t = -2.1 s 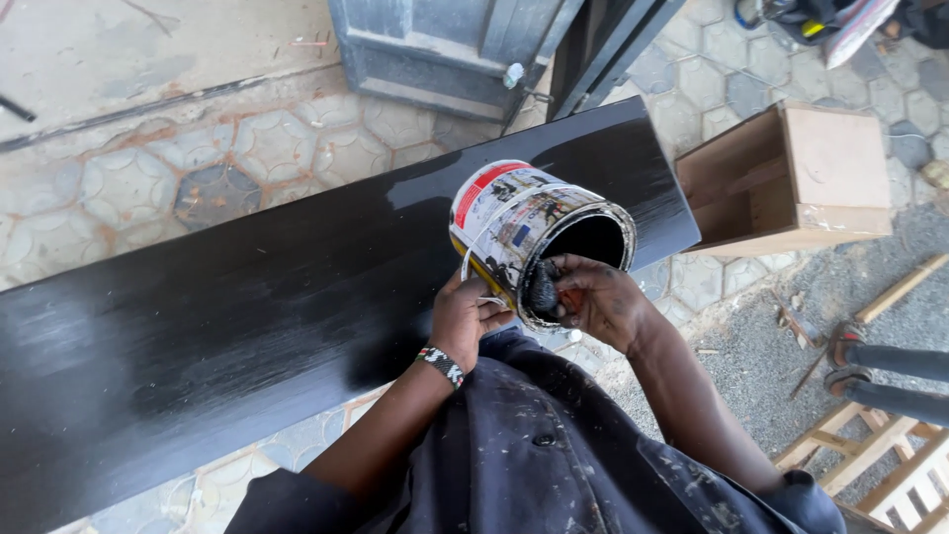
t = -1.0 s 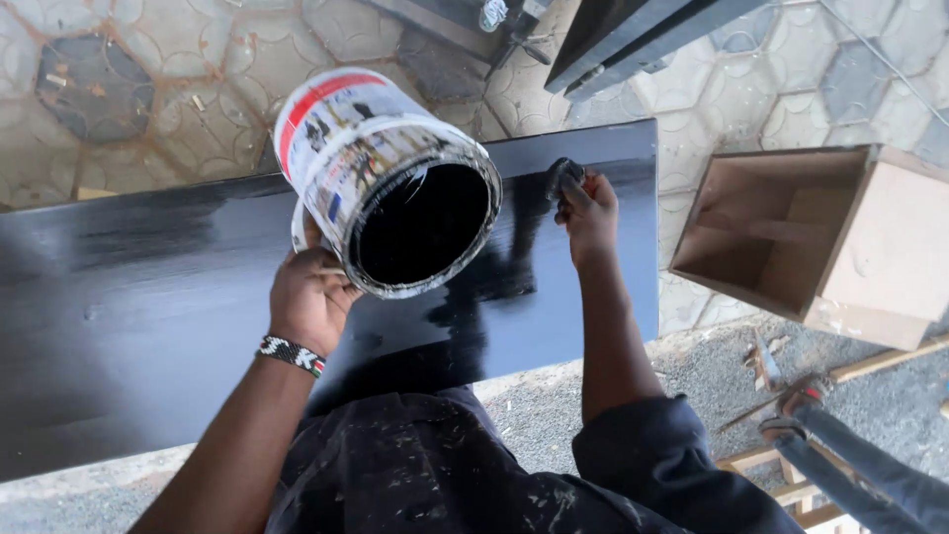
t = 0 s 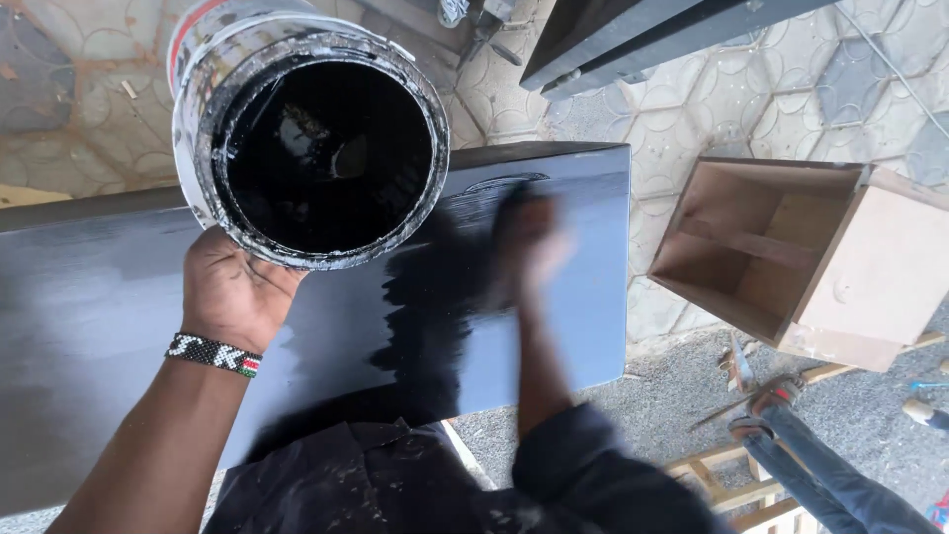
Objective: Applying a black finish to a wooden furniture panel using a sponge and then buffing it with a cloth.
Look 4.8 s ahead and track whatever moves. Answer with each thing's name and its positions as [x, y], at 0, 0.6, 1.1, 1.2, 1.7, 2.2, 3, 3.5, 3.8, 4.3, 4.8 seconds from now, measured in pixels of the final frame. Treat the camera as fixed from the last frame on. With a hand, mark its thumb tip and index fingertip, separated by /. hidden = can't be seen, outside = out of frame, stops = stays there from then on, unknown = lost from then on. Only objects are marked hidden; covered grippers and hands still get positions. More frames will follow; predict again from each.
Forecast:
paint can with red and white label: [311, 136] [326, 132] [303, 133] [297, 130] [292, 133] [274, 140] [219, 161] [121, 206] outside outside outside
black-stained sponge: [522, 203] [502, 210] [598, 191] [426, 222] [567, 187] [666, 154] [594, 160] [456, 154] [375, 262] outside outside
left hand: [253, 220]/[279, 187] [267, 195]/[295, 168] [237, 192]/[267, 165] [231, 183]/[264, 160] [241, 207]/[261, 162] [217, 208]/[246, 161] [167, 241]/[199, 189] [59, 282]/[88, 253] outside outside outside
right hand: [524, 214]/[522, 218] [501, 227]/[502, 229] [598, 191]/[588, 191] [448, 217]/[439, 217] [559, 183]/[556, 184] [662, 158]/[663, 141] [573, 159]/[561, 149] [453, 161]/[452, 151] [192, 238]/[213, 215] outside outside

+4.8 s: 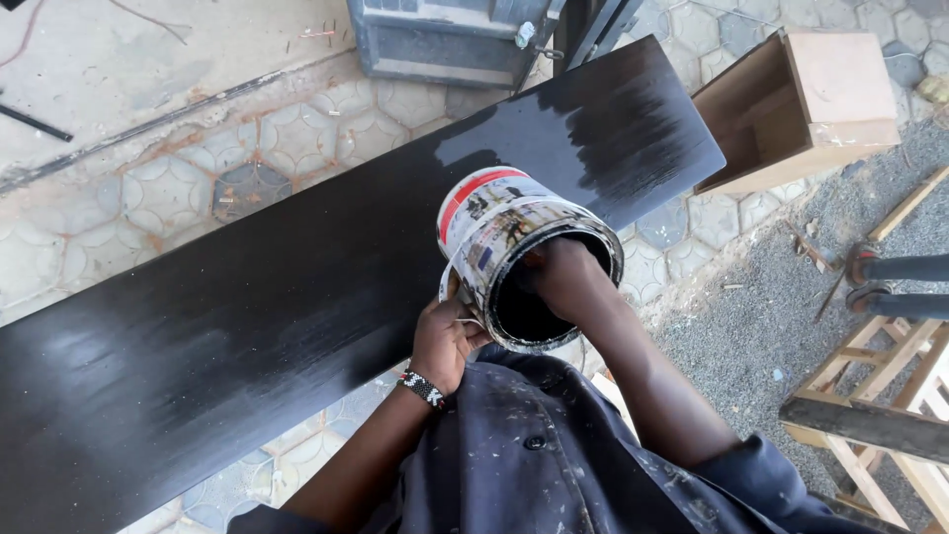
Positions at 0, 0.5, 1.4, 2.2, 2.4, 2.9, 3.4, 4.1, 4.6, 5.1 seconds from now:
paint can with red and white label: [526, 258] [535, 273] [506, 269] [496, 241] [497, 212] [489, 185] [461, 195] [443, 203] [446, 187] [441, 199]
black-stained sponge: [528, 266] [529, 285] [532, 325] [597, 264] [603, 233] [560, 218] [605, 210] [556, 230] [558, 210] [586, 196]
left hand: [478, 300]/[469, 295] [473, 322]/[472, 285] [459, 312]/[458, 291] [460, 274]/[460, 275] [470, 254]/[468, 252] [461, 225]/[459, 214] [428, 241]/[436, 229] [408, 249]/[419, 242] [417, 224]/[428, 215] [413, 241]/[423, 230]
right hand: [525, 274]/[529, 258] [519, 275]/[521, 270] [545, 309]/[536, 301] [605, 252]/[586, 246] [615, 230]/[604, 221] [561, 223]/[563, 213] [605, 214]/[604, 214] [559, 235]/[556, 234] [561, 215]/[557, 217] [584, 198]/[584, 199]

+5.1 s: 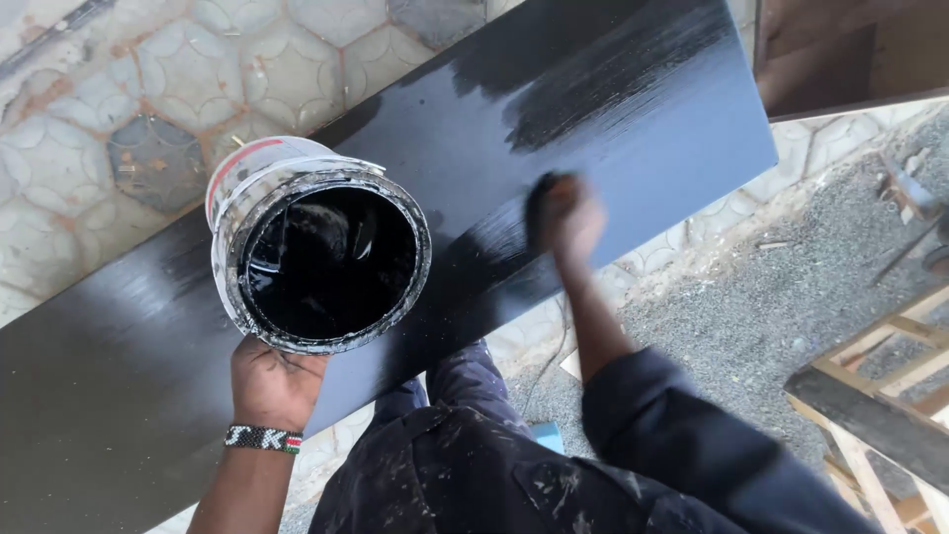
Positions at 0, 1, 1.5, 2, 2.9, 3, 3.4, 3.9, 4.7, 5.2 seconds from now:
paint can with red and white label: [317, 246] [296, 263] [290, 299] [355, 415] [345, 461] [347, 450] [360, 428] [376, 432] [357, 464] [338, 456]
black-stained sponge: [550, 199] [578, 155] [438, 323] [358, 507] [343, 532] [342, 515] [352, 487] hidden hidden [372, 455]
left hand: [271, 324]/[288, 302] [250, 329]/[264, 302] [251, 370]/[246, 348] [289, 450]/[291, 440] [273, 497]/[270, 478] [274, 489]/[269, 469] [283, 468]/[275, 454] [297, 464]/[294, 457] [279, 490]/[283, 471] [265, 490]/[265, 478]
right hand: [548, 202]/[547, 203] [565, 161]/[559, 169] [436, 339]/[442, 318] [354, 526]/[364, 475] outside/[351, 510] outside/[353, 495] [350, 517]/[369, 473] [390, 449]/[413, 426] [388, 406]/[412, 386] [390, 444]/[394, 447]

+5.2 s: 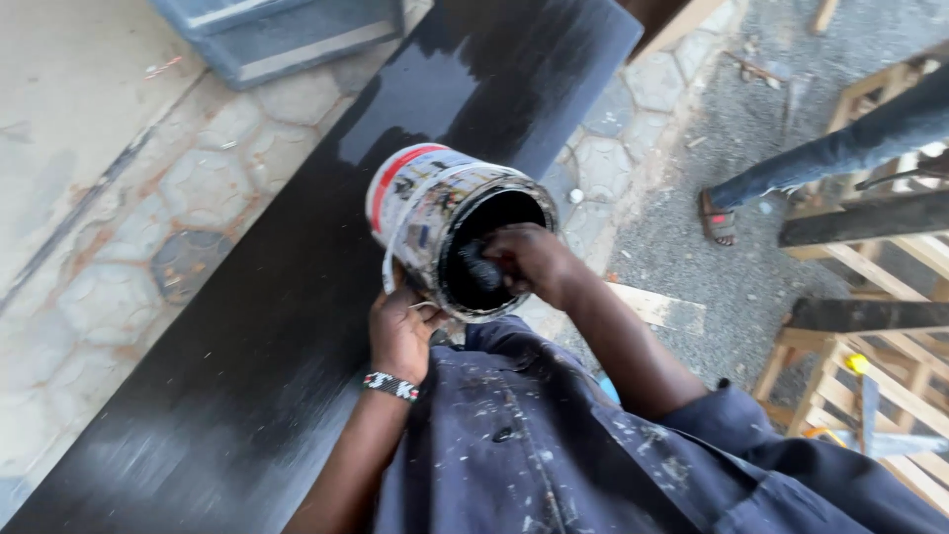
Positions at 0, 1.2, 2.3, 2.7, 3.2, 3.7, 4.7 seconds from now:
paint can with red and white label: [461, 231] [447, 227] [330, 160] [311, 129] [310, 127] [303, 141] [289, 174]
black-stained sponge: [480, 267] [479, 265] [463, 105] [507, 76] [484, 107] [454, 140] [395, 196]
left hand: [420, 285]/[416, 276] [412, 285]/[405, 262] [325, 215]/[316, 203] [302, 179]/[304, 165] [297, 168]/[304, 157] [293, 182]/[302, 167] [293, 217]/[289, 194]
right hand: [490, 248]/[493, 254] [479, 251]/[470, 245] [459, 113]/[456, 113] [504, 87]/[502, 89] [488, 108]/[484, 112] [461, 145]/[461, 147] [397, 186]/[393, 179]

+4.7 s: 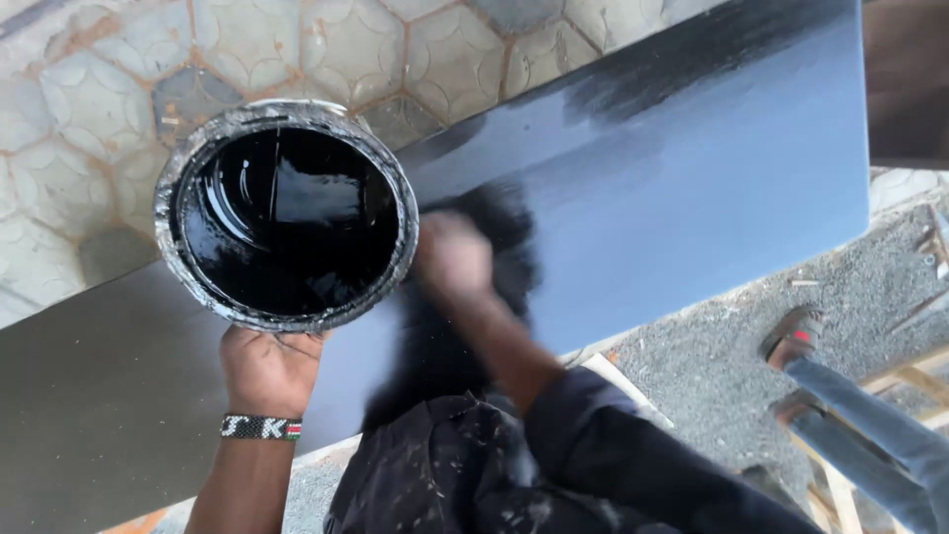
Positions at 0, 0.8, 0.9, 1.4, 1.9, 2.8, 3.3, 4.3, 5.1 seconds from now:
paint can with red and white label: [286, 217] [246, 220] [238, 219] [210, 237] [210, 240] [187, 349] [311, 480] outside outside
black-stained sponge: [429, 237] [611, 125] [490, 177] [619, 110] [615, 84] [404, 314] outside outside outside
left hand: [260, 289]/[272, 248] [247, 305]/[259, 290] [228, 299]/[251, 293] [214, 313]/[234, 292] [227, 326]/[237, 315] [188, 415]/[194, 402] [260, 498]/[282, 494] outside outside
right hand: [437, 227]/[438, 214] [610, 130]/[606, 130] [485, 171]/[485, 185] [608, 116]/[604, 108] [603, 83]/[604, 87] [393, 325]/[403, 301] outside outside outside

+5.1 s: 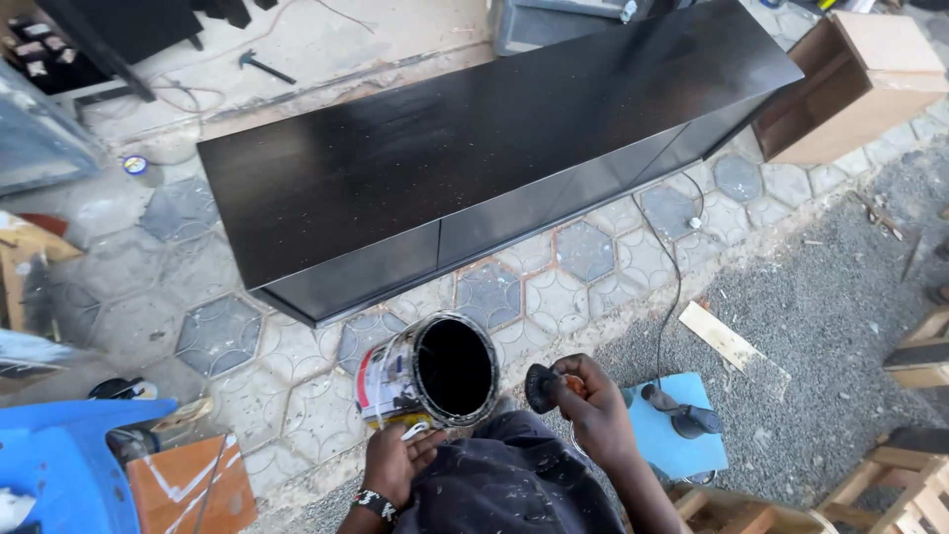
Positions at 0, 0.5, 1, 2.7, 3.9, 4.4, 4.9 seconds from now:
paint can with red and white label: [429, 374] [464, 377] [469, 406] [301, 463] [253, 440] stops
black-stained sponge: [546, 389] [581, 418] [603, 470] [367, 437] [214, 448] [194, 440] [335, 418]
grey cloth: [12, 509] [12, 509] [12, 509] [12, 509] [12, 509] outside [259, 498]
left hand: [407, 424]/[424, 421] [441, 430]/[461, 432] [450, 461]/[470, 460] [294, 508]/[287, 503] [152, 478]/[164, 482] [33, 499]/[22, 494] [231, 517]/[232, 507]
right hand: [553, 384]/[552, 380] [593, 427]/[587, 409] [612, 473]/[610, 466] [371, 432]/[372, 423] [215, 441]/[222, 432] [202, 433]/[207, 428] [344, 417]/[346, 411]

